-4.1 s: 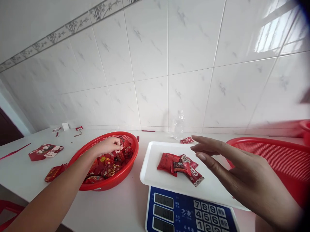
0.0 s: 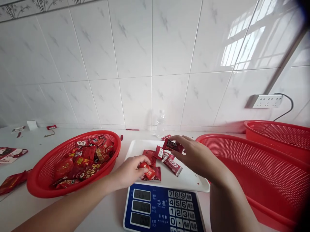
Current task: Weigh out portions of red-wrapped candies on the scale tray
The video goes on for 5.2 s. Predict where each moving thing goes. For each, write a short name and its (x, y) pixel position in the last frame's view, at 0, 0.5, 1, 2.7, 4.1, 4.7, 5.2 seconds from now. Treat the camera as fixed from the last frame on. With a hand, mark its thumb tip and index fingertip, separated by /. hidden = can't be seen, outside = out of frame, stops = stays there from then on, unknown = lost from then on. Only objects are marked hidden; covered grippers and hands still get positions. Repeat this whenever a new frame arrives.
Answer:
plain red candy packet: (150, 156) (150, 156) (150, 156) (150, 156) (203, 139) (215, 160) hidden
red candy packet with checkered edge: (172, 164) (172, 164) (172, 164) (172, 164) (172, 164) (158, 153) hidden
small dark red and black candy: (173, 146) (175, 143) (174, 139) (119, 159) (119, 160) (117, 158) (121, 157)
small bright red candy: (148, 171) (163, 160) hidden hidden hidden hidden hidden
left hand: (147, 168)/(150, 167) (162, 156)/(165, 150) unknown
right hand: (171, 148)/(169, 142) (175, 147)/(171, 140) (172, 147)/(169, 138) (203, 156)/(201, 146) (199, 140)/(208, 145) (170, 158)/(165, 153) (206, 154)/(203, 143)

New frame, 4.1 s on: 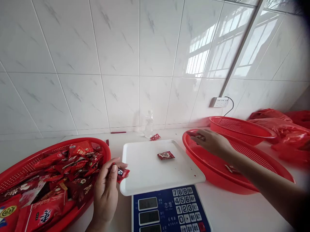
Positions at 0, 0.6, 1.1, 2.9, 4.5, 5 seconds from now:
plain red candy packet: (195, 135) (206, 153) hidden hidden hidden hidden
small dark red and black candy: (121, 173) (118, 171) (124, 168) (172, 168) stops
left hand: (114, 165)/(118, 160) (111, 162)/(113, 156) (127, 170)/(121, 161) (82, 161)/(80, 158) (56, 216)/(71, 195) (31, 184)/(42, 167)
right hand: (191, 137)/(197, 140) (167, 157)/(160, 153) (200, 148)/(195, 138) (181, 190)/(171, 176) unknown

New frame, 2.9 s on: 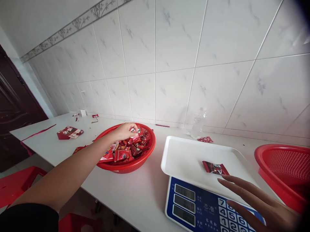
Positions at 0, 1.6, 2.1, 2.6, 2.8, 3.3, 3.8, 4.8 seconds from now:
large red candy packet with colorful print: hidden hidden hidden (113, 140) (153, 139) (246, 148) (220, 139) hidden
small red candy packet: hidden hidden hidden hidden hidden (186, 136) (197, 146) (198, 146)
left hand: (139, 136)/(138, 134) (125, 160)/(131, 154) (118, 139)/(121, 133) (112, 140)/(118, 132) (148, 132)/(146, 121) (194, 137)/(185, 129) (206, 150)/(200, 133) (188, 138)/(185, 124)

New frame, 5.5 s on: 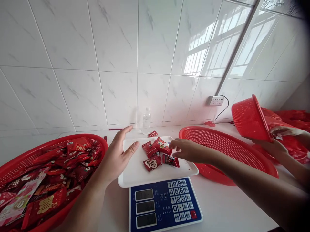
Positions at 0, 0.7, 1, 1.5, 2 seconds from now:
left hand: (137, 142)/(133, 127) (139, 142)/(134, 128) (139, 142)/(135, 128) (141, 143)/(137, 129) (171, 192)/(175, 162)
right hand: (172, 155)/(168, 151) (140, 173)/(137, 151) (147, 165)/(143, 151) (159, 152)/(156, 144) (152, 194)/(149, 187)

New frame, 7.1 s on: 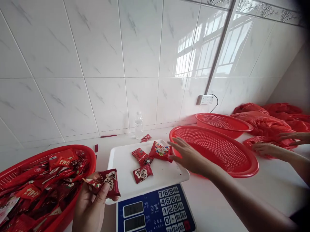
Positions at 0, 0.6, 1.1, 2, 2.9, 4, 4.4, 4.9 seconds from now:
dark red candy packet with white heart: (110, 182) (108, 181) (107, 181) (114, 185) (161, 160) stops
slim red and gold candy: (94, 184) (92, 181) (91, 182) (97, 190) (118, 186) (146, 157) stops
left hand: (110, 181)/(103, 177) (107, 181)/(101, 175) (106, 179)/(100, 176) (113, 187)/(105, 178) (125, 188)/(116, 177) (100, 198)/(106, 193) (63, 211)/(59, 194) (52, 191)/(56, 185)
right hand: (172, 154)/(169, 141) (174, 142)/(172, 133) (133, 176)/(130, 164) (175, 142)/(173, 140) (140, 180)/(134, 165) (149, 175)/(142, 159) (163, 190)/(151, 169) (165, 200)/(153, 180)

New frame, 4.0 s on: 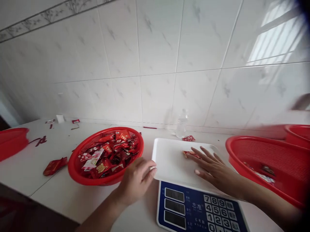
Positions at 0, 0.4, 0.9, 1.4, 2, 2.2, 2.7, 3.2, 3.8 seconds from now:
dark red candy with round logo: hidden hidden hidden (124, 135) (200, 170) stops
small red candy: hidden hidden hidden hidden (178, 148) (180, 151) (184, 159) stops
left hand: (152, 168)/(156, 167) (125, 166)/(121, 156) (118, 151)/(120, 149) (127, 138)/(127, 133) (185, 154)/(183, 148) (195, 167)/(190, 152) (142, 147)/(142, 145) (129, 161)/(130, 153) (128, 148)/(127, 147)
right hand: (193, 171)/(186, 154) (213, 192)/(200, 166) (213, 204)/(200, 177) (215, 204)/(204, 177) (229, 206)/(216, 178) (221, 201)/(209, 176) (207, 192)/(197, 170) (208, 203)/(197, 178) (215, 206)/(203, 181)

